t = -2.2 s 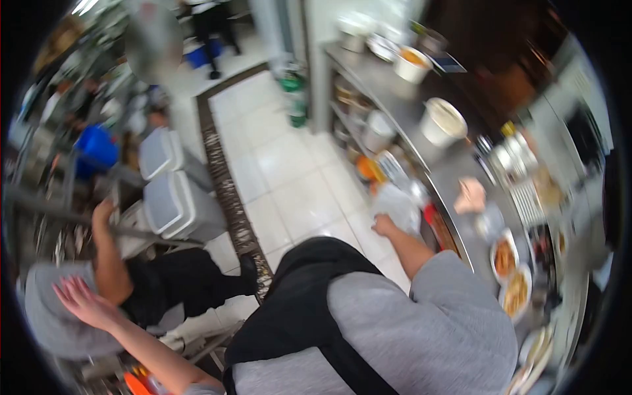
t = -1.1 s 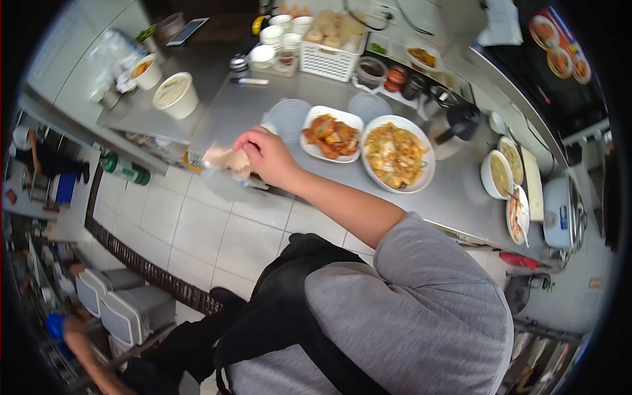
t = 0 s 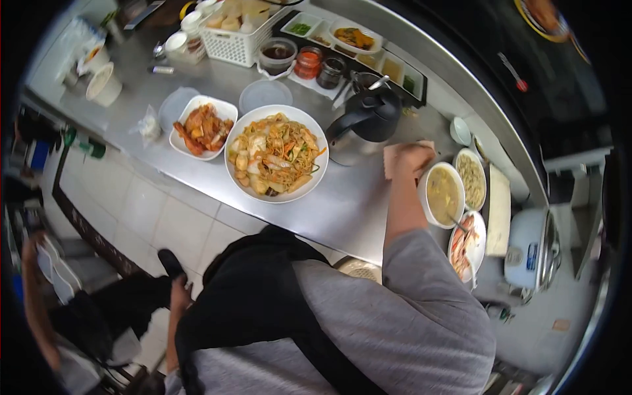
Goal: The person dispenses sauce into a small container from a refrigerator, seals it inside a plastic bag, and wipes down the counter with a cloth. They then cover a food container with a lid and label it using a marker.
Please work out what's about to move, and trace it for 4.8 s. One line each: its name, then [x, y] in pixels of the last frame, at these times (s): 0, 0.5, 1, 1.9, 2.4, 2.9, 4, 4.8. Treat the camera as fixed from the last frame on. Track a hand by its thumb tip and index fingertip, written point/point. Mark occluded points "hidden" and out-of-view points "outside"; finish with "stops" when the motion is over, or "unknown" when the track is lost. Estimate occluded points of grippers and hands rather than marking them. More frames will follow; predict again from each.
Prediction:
pink cloth: [403, 158] [419, 147] [405, 188] hidden hidden hidden [401, 152] [388, 174]
left hand: [190, 285]/[184, 276] [182, 338]/[175, 333] [114, 344]/[111, 349] [121, 339]/[109, 348] [120, 336]/[108, 343] [153, 330]/[137, 338] [187, 319]/[171, 303] [188, 295]/[180, 284]
right hand: [418, 139]/[423, 138] [412, 126]/[415, 127] [397, 155]/[400, 155] [390, 173]/[391, 178] [385, 162]/[386, 170] [403, 157]/[402, 164] [416, 141]/[417, 142] [386, 150]/[391, 139]

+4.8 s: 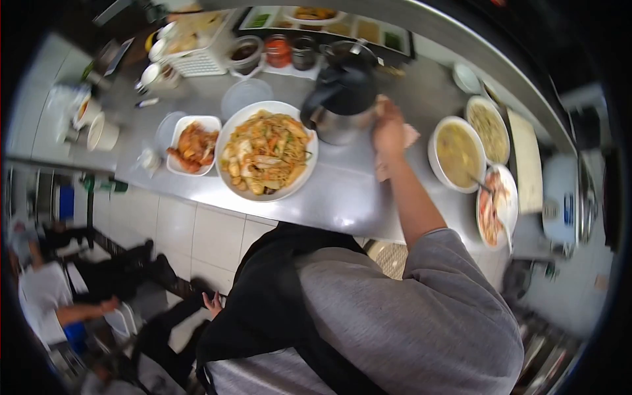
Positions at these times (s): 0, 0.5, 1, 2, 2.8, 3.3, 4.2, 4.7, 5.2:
pink cloth: [393, 143] [440, 254] [418, 233] [396, 188] [396, 188] [398, 205] [195, 158] [129, 146] [128, 161]
steel thermos jug with black top: [342, 102] [342, 102] [342, 102] [331, 88] [418, 77] [420, 53] stops
square white dish of roast chicken: [195, 145] [195, 145] [195, 145] [195, 145] [195, 145] [173, 133] [119, 168] [120, 169] [118, 160]
left hand: [225, 299]/[215, 290] [208, 265]/[203, 251] [189, 289]/[182, 279] [155, 232]/[156, 227] [161, 167]/[170, 158] [140, 152]/[151, 139] [107, 150]/[112, 153] stops
right hand: [384, 118]/[387, 105] [460, 238]/[460, 229] [404, 211]/[404, 203] [307, 87]/[307, 91] [418, 88]/[438, 92] [419, 205]/[424, 203] [114, 151]/[113, 148] [122, 162]/[123, 161] [121, 144]/[122, 147]

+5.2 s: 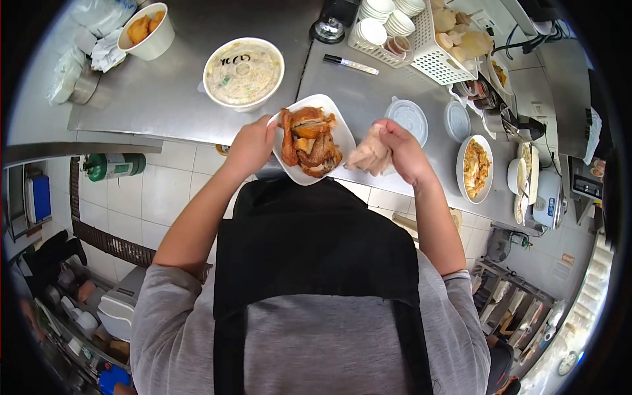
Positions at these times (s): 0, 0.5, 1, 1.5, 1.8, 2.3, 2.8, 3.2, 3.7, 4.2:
pink cloth: [369, 153] [376, 100] stops
square white dish of roast chicken: [311, 139] [320, 131] [333, 127] stops
squeeze bottle of dark sauce: hidden hidden [469, 75] [495, 84] [455, 96] [442, 96] [422, 118] [366, 148] [363, 133] [389, 151]
left hand: [275, 124]/[272, 129] [293, 151]/[287, 138] [306, 156]/[294, 140] [225, 131]/[215, 118] [214, 110]/[206, 99] [217, 111]/[211, 100] [218, 113]/[214, 101] [220, 121]/[219, 109] stops
right hand: [379, 128]/[369, 131] [445, 81]/[439, 74] [462, 62]/[471, 64] [514, 92]/[515, 85] [466, 100]/[468, 90] [440, 93]/[449, 88] [431, 98]/[419, 85] [361, 164]/[366, 135] [356, 157]/[363, 132] [380, 170]/[387, 145]

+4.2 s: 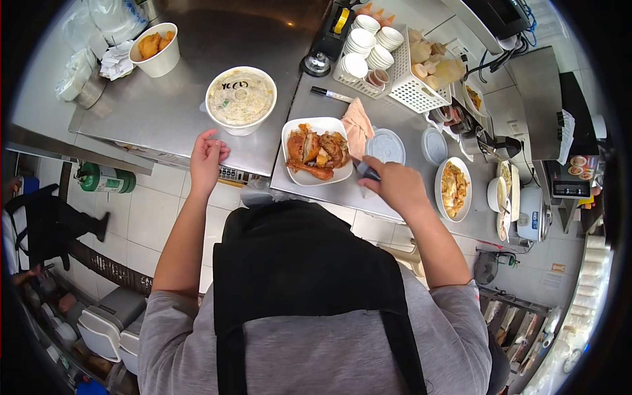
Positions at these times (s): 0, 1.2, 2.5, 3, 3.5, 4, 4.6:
squeeze bottle of dark sauce: [369, 172] [395, 101] stops
squeeze bottle of red-brown sauce: hidden hidden [417, 157] [375, 173] [369, 185] [429, 117] [425, 112]
left hand: [217, 142]/[217, 131] [218, 143]/[212, 136] [219, 143]/[221, 133] [221, 145]/[225, 135] [222, 146]/[226, 136] [241, 168]/[248, 164] [293, 155]/[284, 139]
right hand: [361, 187]/[367, 165] [430, 90]/[436, 82] [407, 118]/[405, 119] [334, 166]/[351, 155] [349, 182]/[365, 178] [440, 103]/[450, 108] [367, 134]/[366, 128]

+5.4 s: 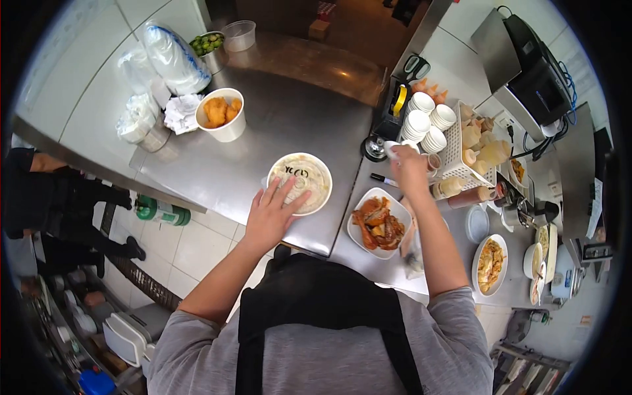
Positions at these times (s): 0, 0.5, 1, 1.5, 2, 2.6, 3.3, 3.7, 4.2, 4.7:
small white sauce dish: [393, 150] [342, 160] stops
paper tub of fried food: [221, 115] [226, 112] [187, 154] [304, 238] [310, 221] [313, 218] [316, 218] [316, 229] [312, 232] [314, 219]
clear round plastic lid: [432, 233] [432, 233] [437, 232] [383, 234] [313, 218] [314, 216] [317, 217] [316, 227] [313, 231] [314, 218]
left hand: [294, 219]/[307, 193] [206, 120]/[205, 121] [157, 148]/[161, 142] [277, 216]/[282, 212] [291, 183]/[308, 185] [296, 195]/[302, 185] [314, 187]/[319, 185] [318, 199]/[320, 198] [313, 198]/[321, 199] [303, 194]/[311, 191]
right hand: [392, 164]/[390, 152] [405, 192]/[404, 185] [457, 227]/[458, 228] [404, 211]/[401, 206] [340, 198]/[337, 191] [343, 202]/[337, 187] [338, 195]/[333, 185] [332, 202]/[330, 198] [332, 196]/[331, 199] [328, 198]/[334, 186]

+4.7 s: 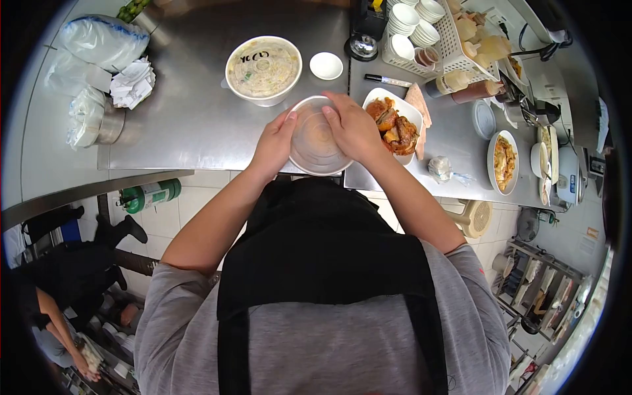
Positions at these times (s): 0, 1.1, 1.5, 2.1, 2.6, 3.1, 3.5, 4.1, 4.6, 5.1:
paper tub of fried food: [321, 137] [341, 97] [341, 97] [341, 97] [341, 97] [341, 97] [302, 123] [310, 123] [310, 123] [314, 128]
clear round plastic lid: [321, 135] [341, 96] [341, 96] [341, 96] [341, 96] [341, 96] [302, 121] [310, 121] [310, 121] [314, 127]
marker pen: [388, 80] [388, 80] [388, 80] [388, 80] [388, 80] [388, 80] [387, 74] [385, 62] [389, 72] [337, 107]
black marker cap: [373, 77] [373, 77] [373, 77] [373, 77] [373, 77] [373, 77] [371, 70] [367, 54] [250, 70] [268, 115]
strip of clear tape: hidden hidden [392, 87] [390, 108] [374, 103] [357, 99] [326, 107] hidden hidden hidden
strip of clear tape: hidden hidden hidden hidden hidden [251, 103] [267, 129] hidden hidden hidden
left hand: [296, 112]/[304, 107] [322, 64]/[324, 41] [380, 15]/[364, 12] [385, 26]/[370, 10] [374, 26]/outside [256, 89]/[219, 82] [273, 118]/[243, 108] [283, 98]/[272, 66] [266, 86]/[251, 77] [288, 118]/[275, 118]
right hand: [328, 109]/[330, 93] [381, 12]/[392, 6] [389, 90]/[397, 74] [396, 102]/[404, 88] [402, 100]/[410, 88] [393, 97]/[383, 74] [335, 109]/[320, 88] [388, 76]/[388, 72] [417, 58]/[385, 56] [302, 104]/[311, 110]

